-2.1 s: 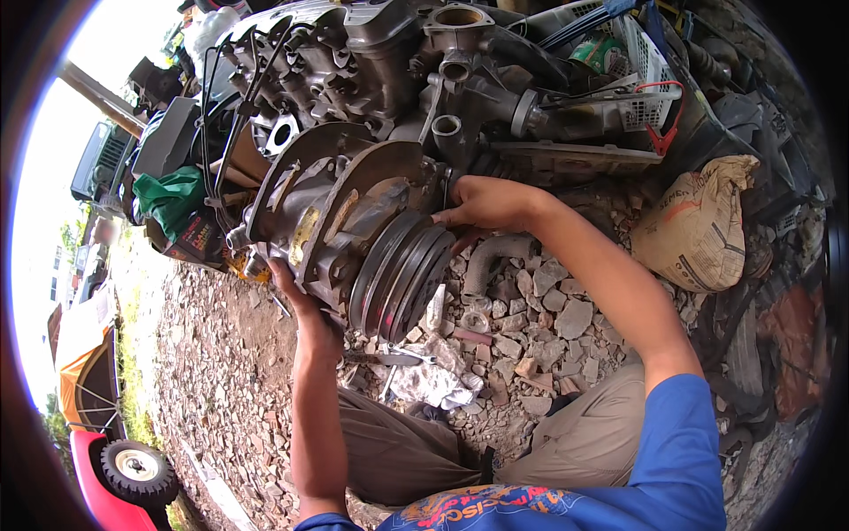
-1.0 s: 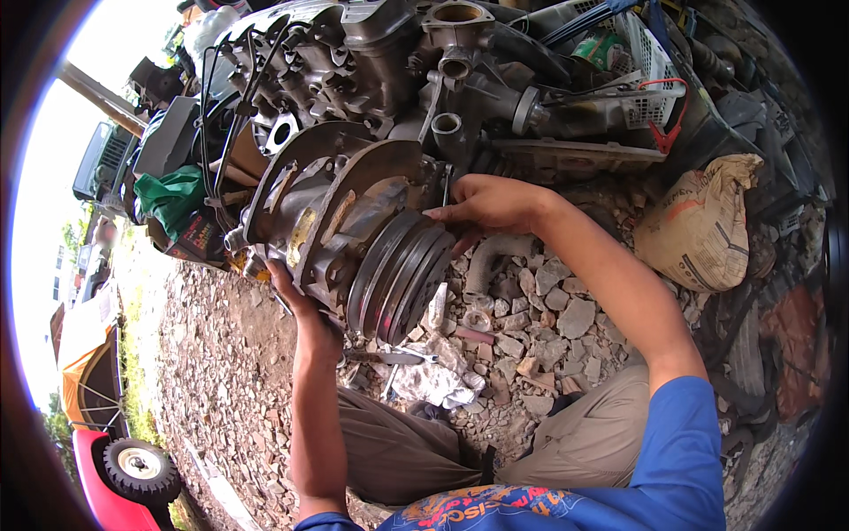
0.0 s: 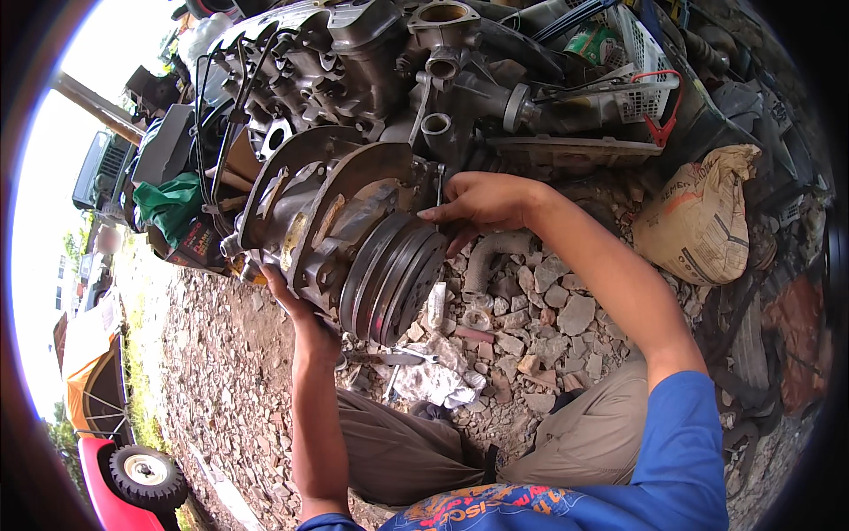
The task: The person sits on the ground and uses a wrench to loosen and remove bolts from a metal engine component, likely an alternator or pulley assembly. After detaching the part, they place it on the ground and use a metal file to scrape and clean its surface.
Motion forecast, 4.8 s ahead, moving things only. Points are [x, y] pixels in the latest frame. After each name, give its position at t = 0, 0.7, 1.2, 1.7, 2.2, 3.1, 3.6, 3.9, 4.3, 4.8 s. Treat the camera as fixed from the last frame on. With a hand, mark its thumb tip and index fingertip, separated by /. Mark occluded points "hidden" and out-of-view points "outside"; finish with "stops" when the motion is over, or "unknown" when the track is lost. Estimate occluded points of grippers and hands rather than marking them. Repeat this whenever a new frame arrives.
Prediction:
small metal wrench: [439, 194] [456, 190] [449, 186] [442, 196] [456, 183] [455, 184] [441, 196] [442, 196] [460, 195] [444, 197]
right hand: [422, 211]/[443, 236] [455, 209]/[458, 207] [462, 205]/[460, 200] [426, 220]/[427, 230] [470, 199]/[462, 188] [470, 203]/[470, 191] [423, 214]/[431, 233] [426, 219]/[434, 233] [456, 209]/[459, 205] [437, 221]/[443, 226]

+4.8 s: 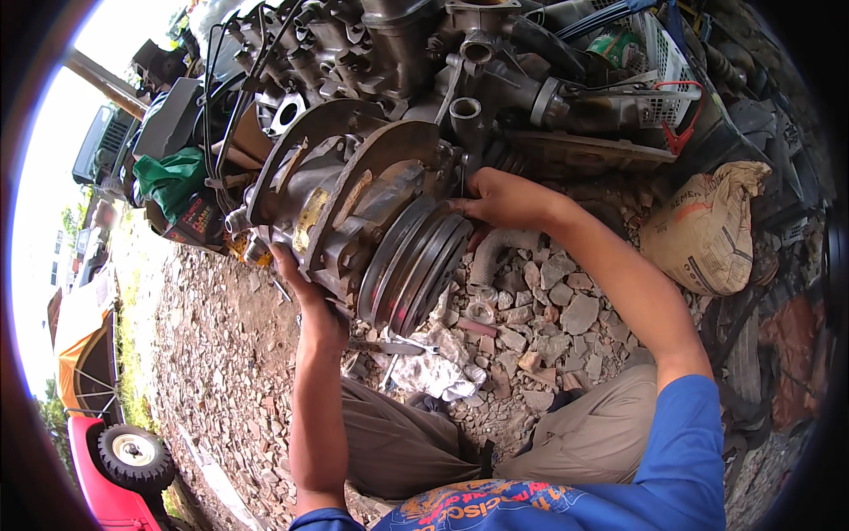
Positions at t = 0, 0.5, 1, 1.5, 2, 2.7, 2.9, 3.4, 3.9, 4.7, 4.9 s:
small metal wrench: [463, 185] [471, 184] [477, 171] [464, 183] [482, 170] [462, 184] [472, 183] [467, 183] [480, 170] [468, 184] [470, 183]
right hand: [455, 209]/[460, 215] [455, 203]/[457, 216] [485, 192]/[481, 181] [447, 201]/[449, 221] [487, 184]/[491, 180] [440, 198]/[448, 220] [469, 197]/[477, 194] [450, 197]/[451, 221] [490, 186]/[492, 180] [460, 192]/[460, 216] [466, 206]/[467, 213]

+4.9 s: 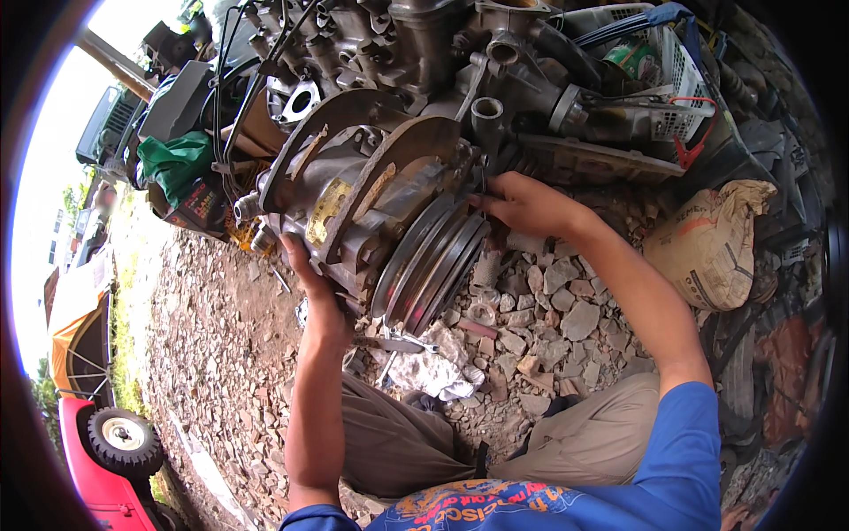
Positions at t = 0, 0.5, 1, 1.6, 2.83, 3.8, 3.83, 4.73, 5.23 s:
small metal wrench: [484, 185] [486, 185] [496, 172] [493, 171] [493, 185] [487, 183] [493, 175] [492, 167] [480, 185]
right hand: [479, 207]/[478, 214] [475, 197]/[472, 217] [497, 184]/[498, 179] [499, 190]/[499, 186] [491, 198]/[492, 196] [475, 195]/[481, 199] [485, 190]/[490, 191] [499, 186]/[504, 176] [465, 193]/[461, 216]

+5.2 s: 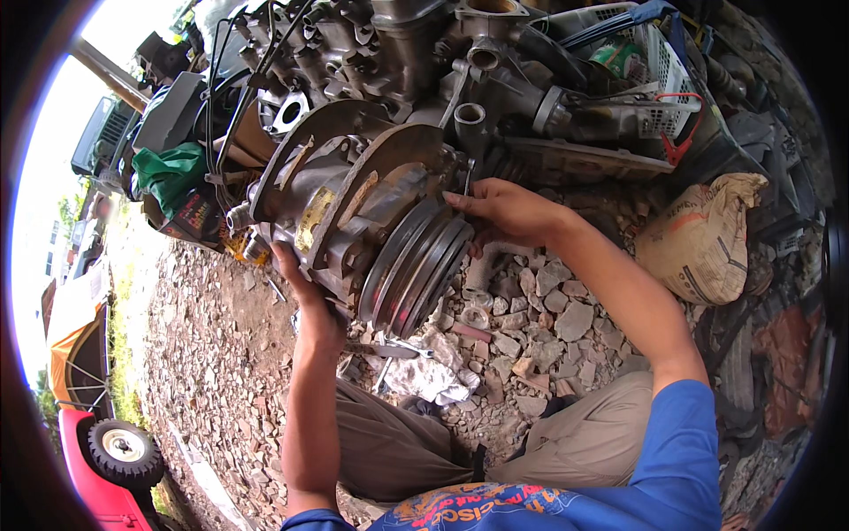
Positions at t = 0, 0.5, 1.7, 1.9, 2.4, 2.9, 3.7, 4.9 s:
small metal wrench: [466, 189] [487, 189] [467, 184] [467, 189] [464, 198] [459, 186] [464, 187] [469, 199]
left hand: [268, 250]/[318, 222] [270, 246]/[320, 219] [269, 254]/[316, 220] [269, 258]/[316, 220] [262, 239]/[308, 204] [259, 236]/[299, 215] [258, 243]/[310, 218] [256, 243]/[305, 219]
right hand: [451, 197]/[449, 220] [479, 200]/[480, 205] [448, 195]/[448, 224] [447, 203]/[452, 225] [454, 208]/[453, 234] [451, 193]/[445, 220] [453, 194]/[447, 222] [464, 204]/[461, 225]

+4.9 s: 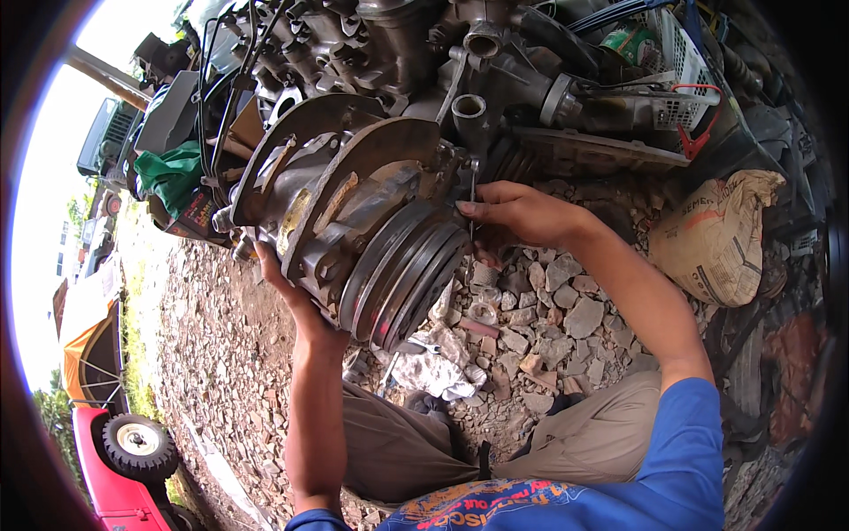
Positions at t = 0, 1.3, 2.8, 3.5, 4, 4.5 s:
small metal wrench: [472, 199] [467, 190] [488, 148] [487, 152] [483, 149] [479, 189]
left hand: [249, 255]/[301, 224] [257, 250]/[305, 213] [261, 255]/[314, 216] [261, 257]/[312, 217] [262, 263]/[318, 223] [270, 258]/[316, 216]
right hand: [466, 206]/[463, 227] [453, 196]/[449, 221] [528, 151]/[516, 122] [524, 155]/[500, 133] [505, 154]/[498, 132] [475, 193]/[468, 196]

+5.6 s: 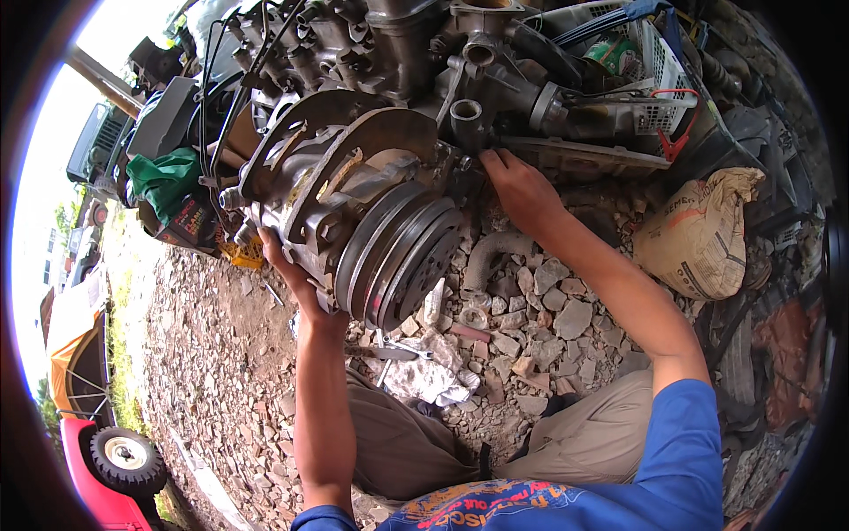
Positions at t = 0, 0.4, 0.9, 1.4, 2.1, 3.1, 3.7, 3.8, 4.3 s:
metal compressor with pulley and bracket: [341, 210] [343, 211] [344, 213] [348, 211] [399, 236] [453, 272] [408, 285] [403, 291] [373, 319]
left hand: [255, 244]/[300, 202] [268, 249]/[300, 197] [267, 251]/[296, 200] [262, 242]/[300, 198] [327, 270]/[388, 253] [437, 342]/[443, 325] [380, 314]/[393, 300] [379, 313]/[391, 300] [349, 331]/[361, 322]
right hand: [502, 177]/[488, 157] [506, 177]/[485, 154] [505, 172]/[490, 150] [510, 172]/[497, 150] [520, 192]/[510, 164] [506, 209]/[505, 181] [510, 213]/[509, 177] [506, 209]/[503, 174] [498, 203]/[501, 176]

